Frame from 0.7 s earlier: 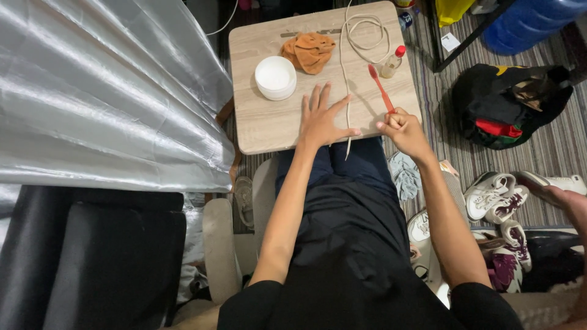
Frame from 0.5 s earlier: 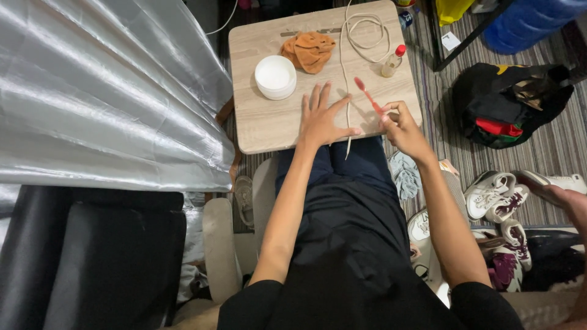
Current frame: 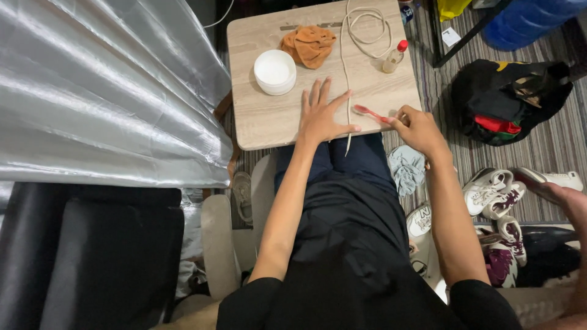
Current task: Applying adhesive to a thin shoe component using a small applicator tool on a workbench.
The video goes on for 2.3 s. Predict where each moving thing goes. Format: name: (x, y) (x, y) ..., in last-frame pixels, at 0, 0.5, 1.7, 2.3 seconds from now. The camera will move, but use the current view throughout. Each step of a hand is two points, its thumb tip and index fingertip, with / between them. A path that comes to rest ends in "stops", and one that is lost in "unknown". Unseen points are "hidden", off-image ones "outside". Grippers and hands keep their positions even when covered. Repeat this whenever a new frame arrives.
right hand: (391, 120)/(396, 121) (380, 122)/(383, 115) (380, 131)/(384, 128) (381, 132)/(385, 128)

